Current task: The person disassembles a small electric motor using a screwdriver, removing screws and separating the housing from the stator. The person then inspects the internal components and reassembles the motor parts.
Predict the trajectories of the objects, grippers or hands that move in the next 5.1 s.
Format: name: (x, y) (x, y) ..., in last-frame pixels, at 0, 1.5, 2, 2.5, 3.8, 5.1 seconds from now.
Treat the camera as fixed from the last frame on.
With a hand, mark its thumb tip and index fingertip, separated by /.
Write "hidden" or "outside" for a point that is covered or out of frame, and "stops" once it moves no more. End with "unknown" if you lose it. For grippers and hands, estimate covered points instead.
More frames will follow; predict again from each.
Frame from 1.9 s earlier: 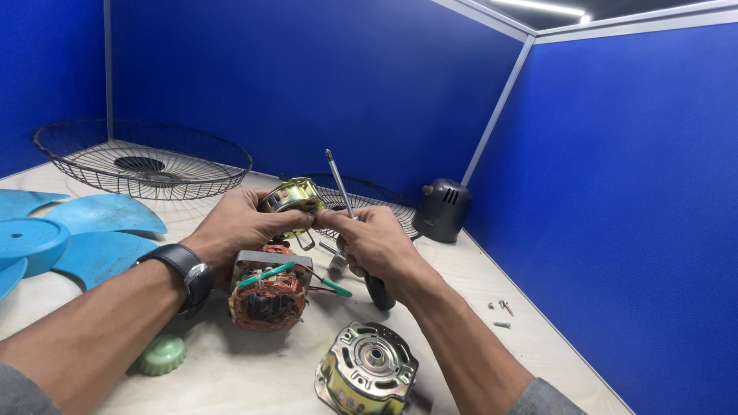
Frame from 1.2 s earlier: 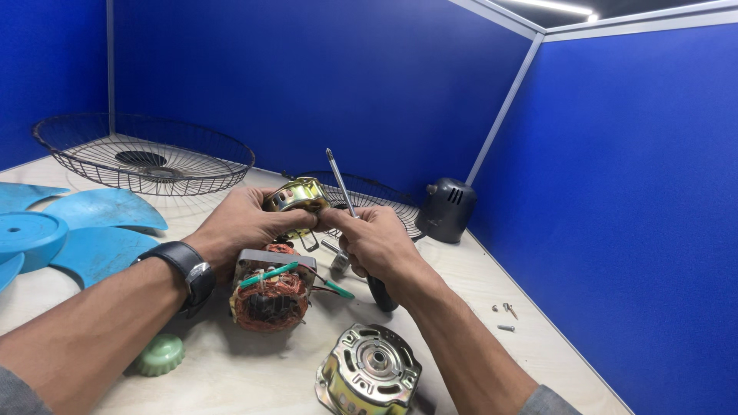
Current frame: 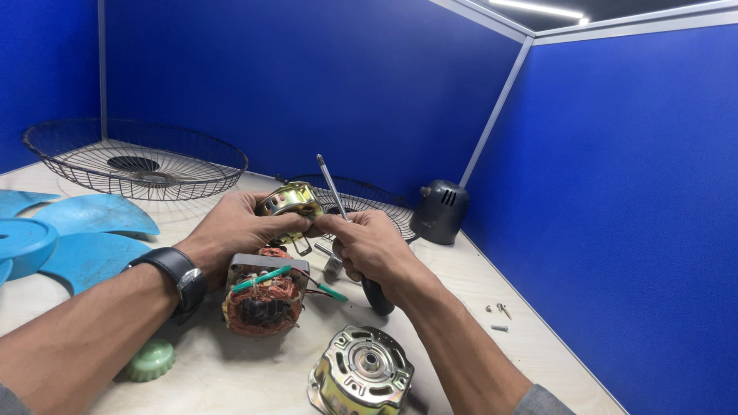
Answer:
black-handled screwdriver: (353, 239) (364, 236) (367, 235) (363, 236) (368, 239) (368, 240)
right hand: (321, 219)/(313, 240) (326, 220)/(328, 242) (316, 229)/(321, 234) (321, 226)/(320, 237) (326, 220)/(340, 240) (325, 230)/(328, 247)

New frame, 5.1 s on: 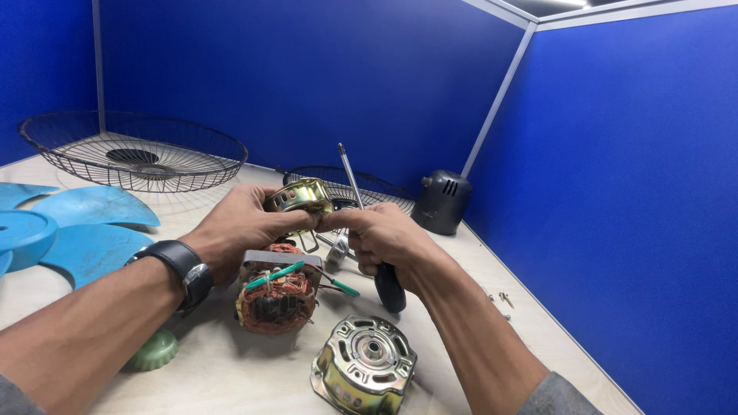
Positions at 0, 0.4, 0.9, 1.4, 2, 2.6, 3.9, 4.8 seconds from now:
black-handled screwdriver: (369, 231) (368, 231) (370, 230) (369, 230) (370, 230) (368, 229) (374, 226) (385, 223)
left hand: (310, 222)/(310, 217) (307, 219)/(309, 214) (308, 218)/(309, 216) (309, 217)/(308, 213) (310, 222)/(308, 219) (310, 219)/(310, 214) (303, 211)/(299, 210) (308, 204)/(310, 206)
right hand: (326, 220)/(328, 237) (333, 219)/(327, 234) (329, 215)/(327, 234) (331, 217)/(326, 236) (325, 218)/(331, 238) (329, 219)/(320, 233) (324, 229)/(325, 223) (332, 223)/(337, 224)

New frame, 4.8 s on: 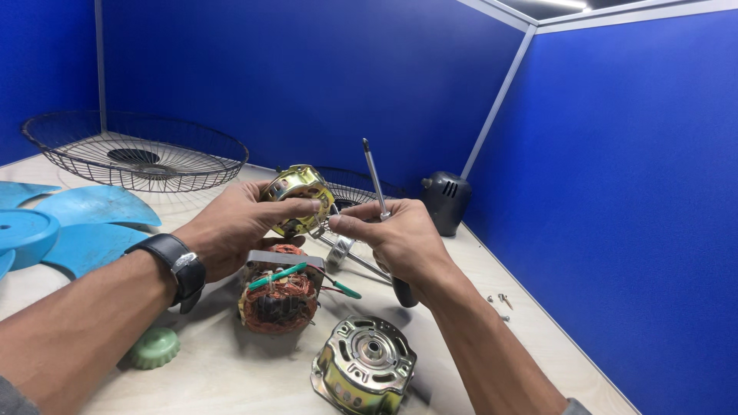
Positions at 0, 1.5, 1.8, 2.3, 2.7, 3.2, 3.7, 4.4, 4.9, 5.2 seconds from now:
brass motor end cover with bracket: (297, 197) (452, 247) (464, 259) (461, 260) (435, 224) (324, 170) (294, 165) (289, 166) (309, 174) (317, 177)
black-handled screwdriver: (387, 226) (541, 331) (539, 332) (547, 333) (508, 284) (409, 235) (357, 232) (342, 244) (350, 253) (352, 251)
small silver screw: (336, 211) hidden hidden (491, 323) stops
left hand: (311, 206)/(313, 208) (466, 262)/(453, 244) (474, 274)/(463, 257) (460, 258)/(455, 252) (432, 198)/(437, 216) (313, 146)/(325, 160) (275, 168)/(287, 155) (272, 157)/(284, 163) (295, 214)/(296, 194) (296, 217)/(307, 202)
right hand: (335, 225)/(340, 226) (504, 316)/(509, 329) (504, 315)/(508, 334) (517, 305)/(514, 318) (477, 227)/(461, 253) (395, 219)/(397, 197) (344, 233)/(344, 243) (339, 244)/(336, 264) (347, 256)/(350, 268) (349, 255)/(352, 267)

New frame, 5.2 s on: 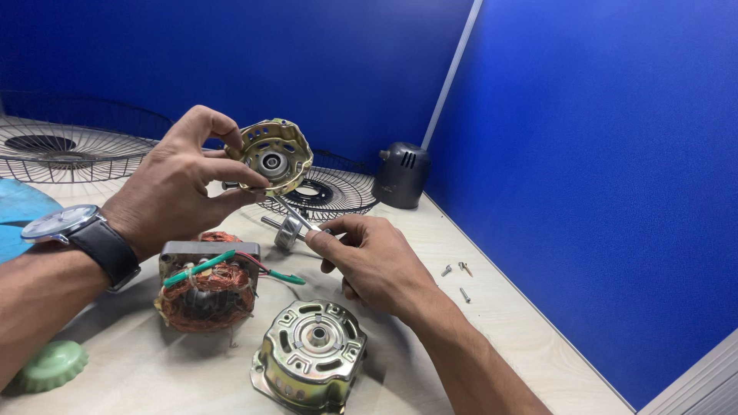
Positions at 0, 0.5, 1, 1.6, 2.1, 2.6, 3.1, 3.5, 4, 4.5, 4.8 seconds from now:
brass motor end cover with bracket: (271, 157) (275, 159) (249, 152) (257, 160) (260, 163) (263, 163) (264, 161) (262, 158) (257, 158) stops
black-handled screwdriver: (316, 234) (317, 234) (317, 228) (313, 239) (314, 240) (313, 237) (315, 238) (316, 240) (325, 237) (392, 246) (441, 236)
slotted metal motor housing: (311, 354) (311, 354) (311, 354) (311, 354) (311, 354) (311, 354) (311, 354) (311, 354) (311, 354) (366, 312) (417, 294)
left hand: (252, 202)/(262, 186) (261, 194)/(263, 172) (234, 150)/(238, 153) (238, 159)/(243, 164) (239, 160)/(250, 163) (241, 161)/(250, 164) (243, 162)/(252, 160) (242, 162)/(249, 158) (241, 158)/(245, 157) (236, 159)/(240, 155) (236, 158)/(240, 154)
right hand: (312, 238)/(318, 251) (314, 235)/(317, 249) (319, 224)/(309, 254) (315, 231)/(305, 261) (319, 229)/(304, 261) (320, 228)/(306, 258) (322, 228)/(305, 259) (323, 227)/(304, 257) (311, 249)/(329, 274) (363, 292)/(388, 287) (415, 273)/(437, 272)

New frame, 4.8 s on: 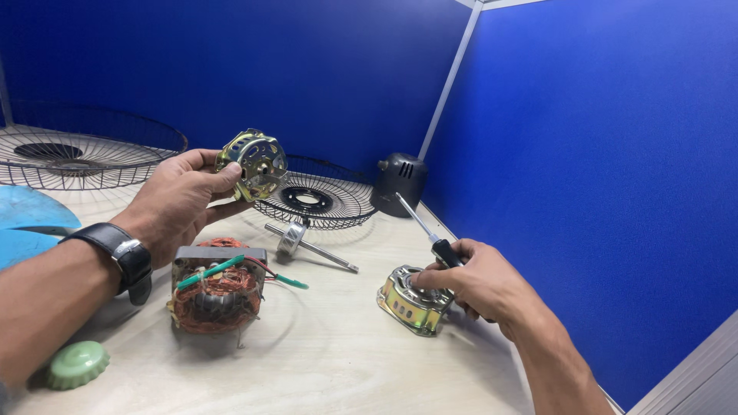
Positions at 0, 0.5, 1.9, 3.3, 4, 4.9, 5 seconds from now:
brass motor end cover with bracket: (254, 165) (263, 162) (262, 171) (245, 167) (220, 166) (195, 181) (194, 181)
black-handled screwdriver: (438, 243) (331, 231) (337, 263) (331, 262) (323, 271) stops
slotted metal motor housing: (415, 300) hidden (436, 301) stops
left hand: (237, 167)/(240, 163) (247, 167)/(253, 161) (251, 179)/(251, 167) (228, 177)/(232, 166) (203, 176)/(205, 167) (177, 191)/(174, 183) (176, 192)/(170, 185)
right hand: (412, 280)/(434, 278) (327, 246)/(325, 259) (342, 282)/(338, 289) (338, 281)/(332, 289) (327, 290)/(321, 292) (323, 292)/(318, 297) (323, 293)/(318, 298)

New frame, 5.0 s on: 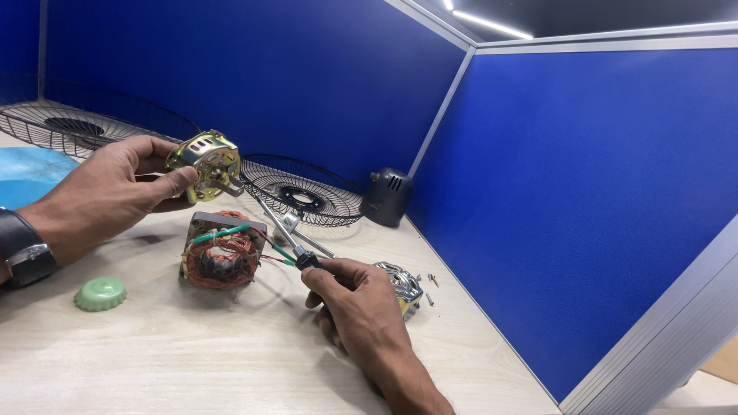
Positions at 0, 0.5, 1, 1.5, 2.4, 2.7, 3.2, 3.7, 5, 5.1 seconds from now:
brass motor end cover with bracket: (206, 167) (239, 183) (248, 180) (247, 180) (248, 182) (248, 186) (245, 183) (243, 179) (241, 186) (242, 186)
left hand: (191, 174)/(185, 168) (219, 182)/(223, 180) (229, 183)/(236, 182) (229, 197)/(234, 183) (226, 195)/(238, 184) (231, 195)/(236, 191) (222, 196)/(228, 188) (223, 191)/(232, 182) (223, 199)/(227, 198) (223, 199)/(229, 192)

